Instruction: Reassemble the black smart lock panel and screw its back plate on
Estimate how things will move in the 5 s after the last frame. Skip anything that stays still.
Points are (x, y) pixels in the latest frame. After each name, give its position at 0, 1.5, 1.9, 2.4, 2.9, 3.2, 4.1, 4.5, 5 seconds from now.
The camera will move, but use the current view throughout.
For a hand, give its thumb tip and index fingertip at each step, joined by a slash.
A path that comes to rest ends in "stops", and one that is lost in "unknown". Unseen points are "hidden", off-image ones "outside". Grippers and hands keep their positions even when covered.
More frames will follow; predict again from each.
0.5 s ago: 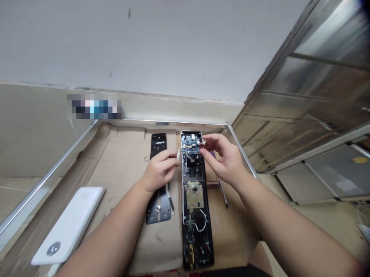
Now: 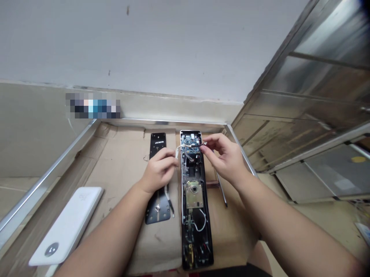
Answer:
white wrapped connector cable: (176, 157) (162, 180) (171, 198) (203, 151) (228, 207) (232, 205) (203, 214) (186, 187) (184, 184)
left hand: (172, 164)/(179, 168) (173, 164)/(174, 162) (176, 176)/(182, 168) (176, 161)/(174, 151) (186, 167)/(181, 151) (187, 173)/(186, 156) (190, 184)/(189, 159) stops
right hand: (203, 149)/(203, 143) (202, 148)/(194, 134) (203, 148)/(196, 149) (202, 153)/(202, 152) (201, 155)/(204, 156) stops

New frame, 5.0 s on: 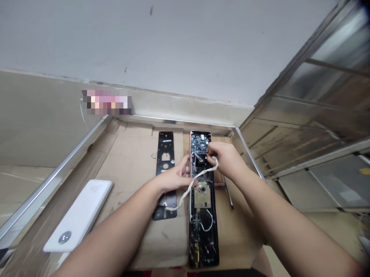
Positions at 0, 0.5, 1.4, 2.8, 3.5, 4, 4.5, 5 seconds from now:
black metal back plate: (165, 195) (165, 195) (166, 176) hidden (160, 167) (155, 174) (148, 174) (158, 175)
white wrapped connector cable: (192, 183) (192, 182) (191, 180) (220, 149) (213, 148) (188, 175) (189, 170) (191, 161)
left hand: (200, 183)/(198, 156) (200, 183)/(198, 155) (174, 164)/(163, 156) unknown
right hand: (210, 157)/(213, 158) (210, 158)/(214, 158) (207, 175)/(208, 173) (207, 170)/(210, 168) (207, 164)/(211, 170) (199, 174)/(209, 171) (212, 171)/(223, 179) (211, 164)/(215, 172)

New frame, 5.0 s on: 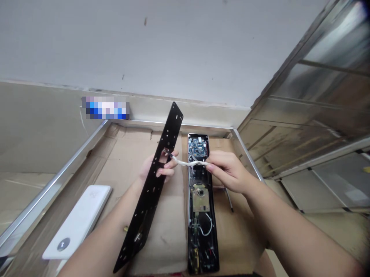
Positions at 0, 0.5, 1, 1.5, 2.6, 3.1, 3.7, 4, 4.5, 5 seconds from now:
black metal back plate: (156, 179) (166, 182) (186, 186) (196, 188) (202, 191) (201, 190) (201, 194) stops
white wrapped connector cable: (187, 164) (185, 161) (183, 165) (180, 168) (173, 165) (171, 173) (173, 193) (174, 199) (174, 200) (171, 200)
left hand: (168, 149)/(168, 155) (179, 167)/(179, 157) (191, 167)/(189, 149) (198, 173)/(198, 156) (189, 168)/(189, 168) (195, 178)/(195, 174) (200, 183)/(201, 181) (202, 185)/(205, 183) (204, 186)/(203, 181) (202, 186)/(194, 162)
right hand: (207, 167)/(212, 175) (196, 171)/(198, 171) (205, 166)/(207, 162) (200, 165)/(199, 152) (203, 162)/(199, 161) (203, 163)/(199, 162) (203, 166)/(200, 166) stops

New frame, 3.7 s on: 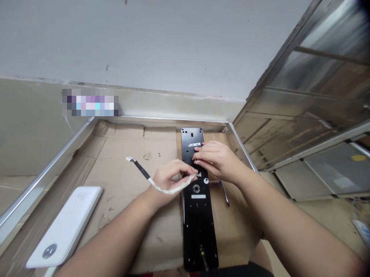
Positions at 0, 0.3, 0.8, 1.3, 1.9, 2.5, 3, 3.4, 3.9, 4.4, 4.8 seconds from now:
white wrapped connector cable: (166, 192) (168, 198) (168, 198) (166, 198) (167, 213) stops
left hand: (195, 180)/(195, 177) (197, 181)/(199, 179) (198, 182)/(198, 177) (197, 182)/(189, 159) (195, 181)/(187, 154) (195, 181)/(191, 158) (193, 206)/(198, 171) (193, 209)/(201, 174) (193, 208)/(200, 171) (175, 199)/(184, 177) (158, 153)/(158, 149)
right hand: (197, 162)/(194, 162) (198, 164)/(196, 163) (198, 164)/(195, 163) (198, 164)/(195, 164) (200, 146)/(201, 140) (198, 146)/(200, 142) (198, 147)/(199, 143) (198, 147)/(199, 143) (197, 147)/(197, 147) (198, 146)/(198, 147) (210, 150)/(212, 145)

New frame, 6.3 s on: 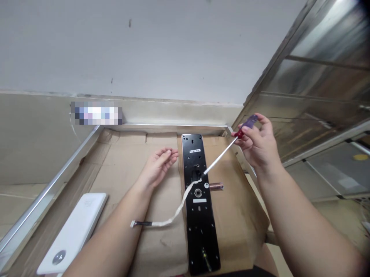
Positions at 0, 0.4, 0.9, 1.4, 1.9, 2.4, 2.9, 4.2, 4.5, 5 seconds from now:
white wrapped connector cable: (173, 219) (173, 219) (173, 219) (173, 219) (173, 219) (173, 219) (173, 219) (204, 217) (204, 214) (204, 218)
purple and red handled screwdriver: (231, 145) (216, 138) (219, 137) (218, 138) (216, 139) (215, 138) (220, 137) stops
small black screw: (174, 152) (178, 156) (179, 156) (179, 156) (177, 155) (178, 157) (182, 152) (184, 154) stops
left hand: (172, 152)/(170, 151) (177, 157)/(175, 155) (178, 158)/(175, 155) (179, 159)/(176, 157) (178, 159)/(174, 157) (182, 163)/(176, 156) (170, 213)/(174, 203) (179, 251)/(214, 214) (178, 264)/(215, 214) (186, 199)/(186, 196)
right hand: (240, 130)/(254, 117) (232, 131)/(254, 121) (235, 130)/(258, 121) (234, 131)/(260, 122) (230, 131)/(252, 126) (226, 133)/(248, 123) (229, 130)/(249, 124) (230, 130)/(250, 123) stops

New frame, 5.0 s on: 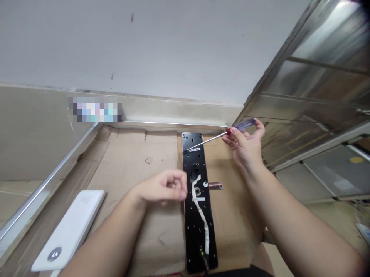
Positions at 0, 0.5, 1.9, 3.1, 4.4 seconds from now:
purple and red handled screwdriver: (224, 134) (233, 130) hidden (202, 104) (194, 102)
small black screw: (185, 151) (188, 142) hidden (180, 135) (179, 134)
left hand: (186, 197)/(186, 195) (179, 147)/(175, 140) (189, 147)/(182, 134) stops
right hand: (232, 129)/(252, 122) (244, 126)/(270, 119) unknown

